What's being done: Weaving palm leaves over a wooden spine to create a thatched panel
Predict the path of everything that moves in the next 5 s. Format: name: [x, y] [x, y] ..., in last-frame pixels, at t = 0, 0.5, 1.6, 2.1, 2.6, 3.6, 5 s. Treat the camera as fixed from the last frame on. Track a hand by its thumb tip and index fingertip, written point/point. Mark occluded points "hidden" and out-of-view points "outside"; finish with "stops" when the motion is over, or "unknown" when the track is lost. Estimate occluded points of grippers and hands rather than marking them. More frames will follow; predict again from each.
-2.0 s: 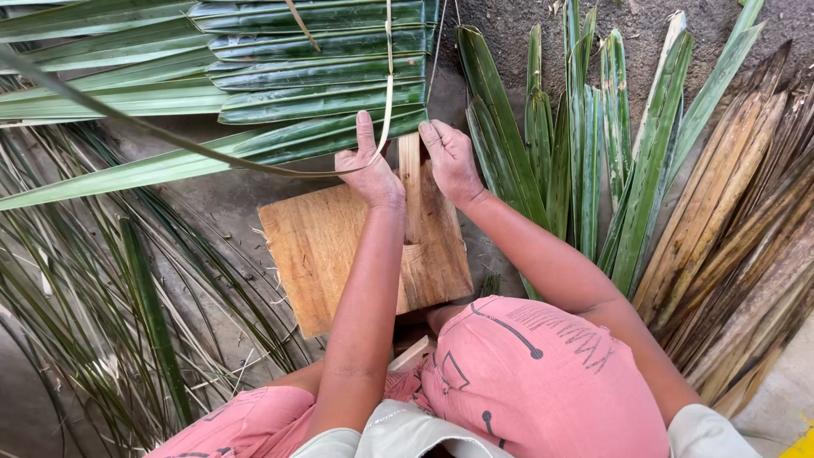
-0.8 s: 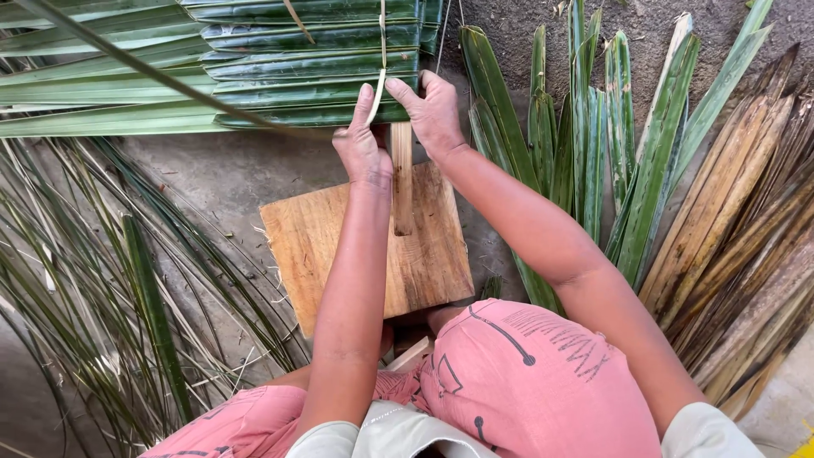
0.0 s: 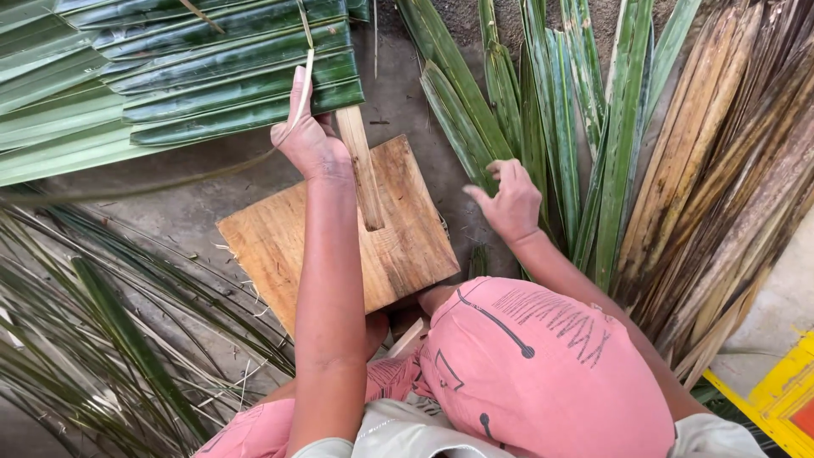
thatched palm panel on wooden spine: [229, 64] [242, 61] [251, 64] stops
green palm leaf: [468, 140] [485, 144] [318, 164] [316, 152] [325, 146] [349, 133] [214, 175]
left hand: [299, 77]/[297, 73] [279, 92]/[303, 95] [254, 169]/[257, 170] [263, 157]/[268, 160] [298, 144]/[294, 141] [338, 133]/[311, 125] outside
right hand: [462, 186]/[491, 169] [509, 202]/[507, 183] [362, 149]/[374, 137] [368, 133]/[372, 122] [363, 130]/[372, 119] [373, 145]/[381, 119] [350, 140]/[344, 126]

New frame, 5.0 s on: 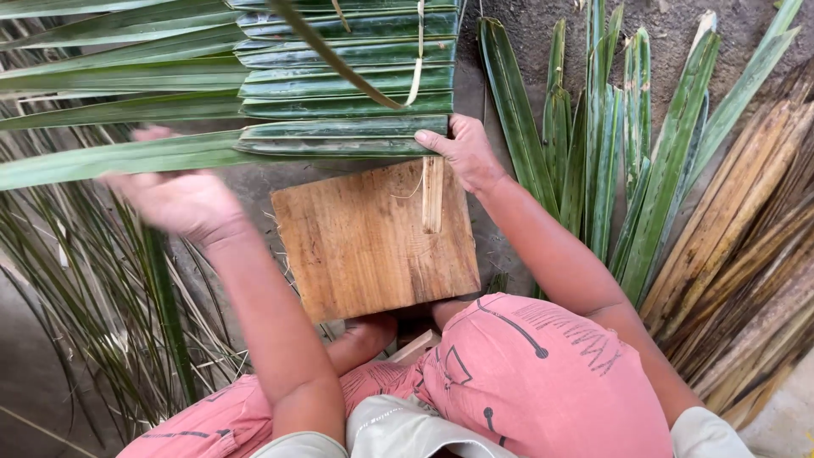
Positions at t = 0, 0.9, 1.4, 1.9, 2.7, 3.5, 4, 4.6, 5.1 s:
thatched palm panel on wooden spine: [341, 61] [341, 61] [341, 61] [341, 61] [341, 61] [338, 58] [330, 55] [323, 40] [328, 40]
green palm leaf: [305, 141] [326, 143] [322, 140] [323, 142] [329, 143] [322, 130] [309, 129] [299, 131] [297, 134]
left hand: [98, 182]/[111, 137] [388, 126]/[387, 138] [391, 127]/[398, 134] [392, 129]/[401, 137] [389, 131]/[385, 138] [394, 113]/[381, 121] [394, 113]/[383, 116] [394, 102]/[383, 110] [388, 98]/[383, 111]
right hand: [421, 140]/[418, 127] [435, 159]/[438, 161] [409, 115]/[422, 97] [421, 105]/[411, 100] [451, 135]/[456, 165] [438, 90]/[456, 111] [414, 87]/[419, 84] [402, 89]/[404, 77] [398, 98]/[399, 93]

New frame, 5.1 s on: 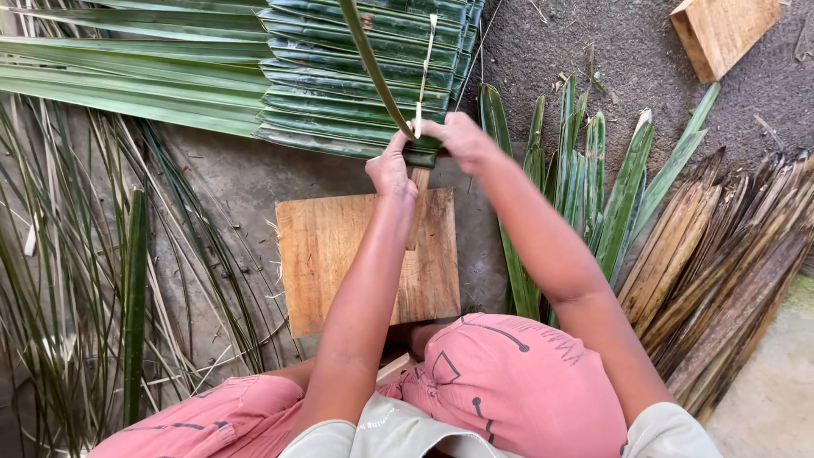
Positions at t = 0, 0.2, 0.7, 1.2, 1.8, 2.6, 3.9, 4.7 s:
thatched palm panel on wooden spine: [356, 76] [347, 84] [341, 88] [342, 81] [349, 79] [351, 75] [381, 62] [388, 65]
long thin binding strip: [371, 66] [371, 66] [364, 68] [575, 152] [499, 106] [368, 236] [181, 237] [161, 198]
left hand: [410, 125]/[402, 137] [401, 129]/[398, 132] [399, 129]/[392, 128] [403, 129]/[402, 131] [406, 121]/[402, 134] [408, 120]/[402, 138] [423, 109]/[406, 130] [430, 103]/[411, 131]
right hand: [417, 128]/[418, 125] [449, 80]/[450, 76] [359, 67]/[361, 61] [446, 49]/[451, 52] [422, 112]/[426, 113] [417, 112]/[421, 119] [429, 144]/[432, 140] [424, 121]/[425, 130]

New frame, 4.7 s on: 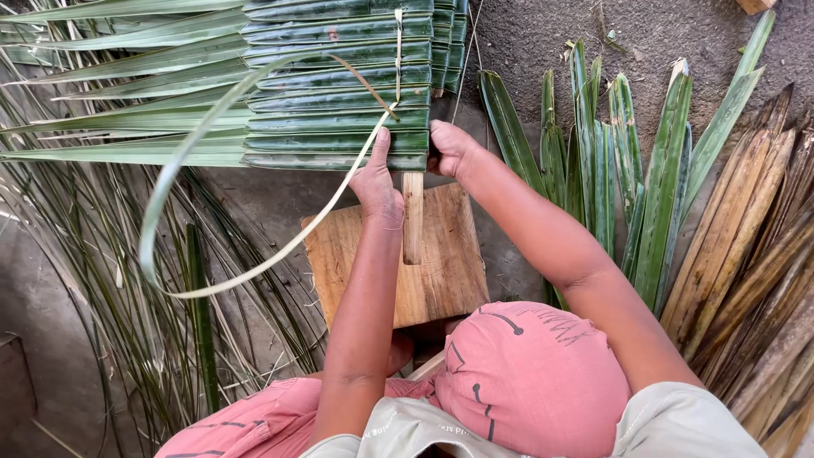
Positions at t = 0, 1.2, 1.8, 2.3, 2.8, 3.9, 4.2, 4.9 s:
thatched palm panel on wooden spine: [331, 87] [325, 87] [335, 86] [323, 80] [315, 85] [317, 73] [312, 59] [333, 81]
long thin binding strip: [153, 242] [222, 279] [305, 213] [338, 313] [320, 250] [364, 153] [322, 134] [339, 235]
left hand: [387, 112]/[379, 141] [399, 119]/[373, 150] [390, 130]/[396, 152] [384, 134]/[383, 148] [353, 141]/[365, 152] [350, 137]/[353, 151] [375, 140]/[383, 149] [401, 132]/[391, 141]
right hand: [407, 126]/[409, 135] [407, 134]/[409, 140] [373, 169]/[377, 165] [396, 366]/[367, 358] [265, 155]/[241, 157] [326, 143]/[326, 138] [391, 162]/[369, 158] [392, 239]/[385, 204]

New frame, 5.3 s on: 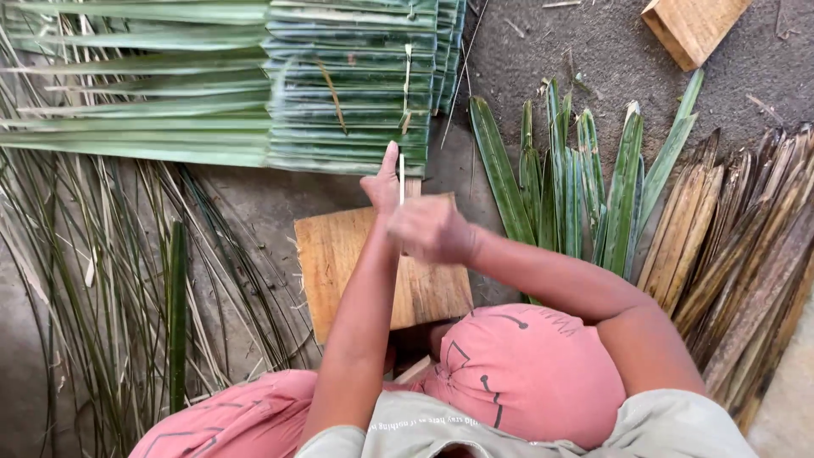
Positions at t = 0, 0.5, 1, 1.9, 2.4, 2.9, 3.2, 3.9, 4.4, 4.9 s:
thatched palm panel on wooden spine: [341, 89] [338, 87] [345, 86] outside [330, 33] [365, 89] [348, 93] stops
long thin binding strip: [402, 191] [354, 109] [303, 203] [420, 89] stops
green palm leaf: [320, 165] [318, 165] [320, 162] [294, 129] [311, 132] [349, 139] [325, 126] stops
dark green palm leaf: [502, 178] [502, 178] [502, 178] [502, 178] [502, 178] [502, 178] [502, 178] [550, 219] [526, 248] [424, 159]
left hand: [397, 146]/[385, 148] [402, 143]/[383, 141] [402, 144]/[383, 143] [375, 148]/[398, 163] [410, 147]/[420, 164] [434, 149]/[446, 162] [388, 163]/[397, 169] [372, 179]/[380, 176] [419, 234]/[419, 222] [373, 152]/[374, 166]
right hand: [394, 230]/[389, 227] [387, 165]/[397, 191] [379, 274]/[407, 285] [390, 59]/[396, 41] [423, 88]/[430, 77] [478, 242]/[473, 236] [509, 253]/[517, 242] [536, 243]/[539, 237] [568, 268]/[558, 265] [440, 166]/[438, 163]

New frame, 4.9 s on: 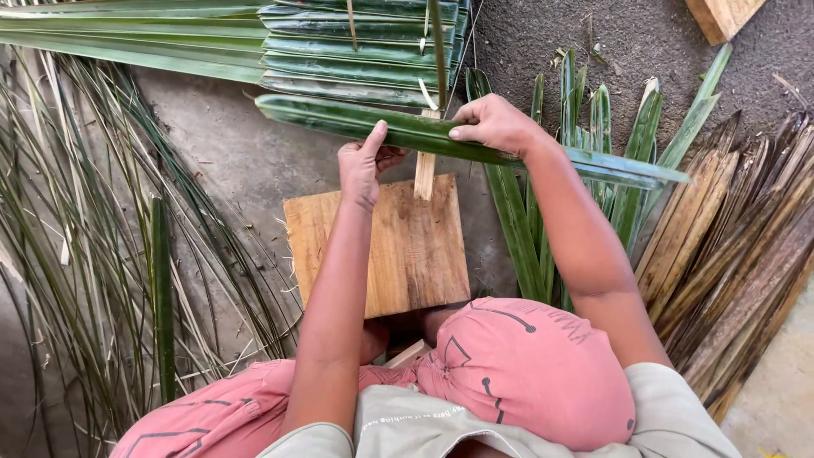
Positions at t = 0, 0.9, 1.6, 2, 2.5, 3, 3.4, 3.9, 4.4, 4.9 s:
dark green palm leaf: [439, 136] [426, 125] [467, 124] [466, 127] [464, 128] [435, 123] [379, 114] [366, 119] [364, 124] [374, 123]
left hand: [380, 123]/[380, 138] [386, 115]/[384, 124] [411, 121]/[404, 126] [413, 119]/[404, 129] [406, 117]/[399, 131] [385, 119]/[418, 135] [314, 121]/[345, 128] [229, 144]/[255, 156] [398, 114]/[389, 124] [389, 112]/[381, 123]
right hand: [454, 141]/[451, 137] [446, 132]/[443, 126] [456, 146]/[460, 131] [436, 133]/[445, 130] [417, 129]/[430, 132] [410, 118]/[415, 116] [407, 117]/[413, 115] [422, 119]/[430, 118] [426, 120]/[433, 121] [435, 107]/[427, 97]

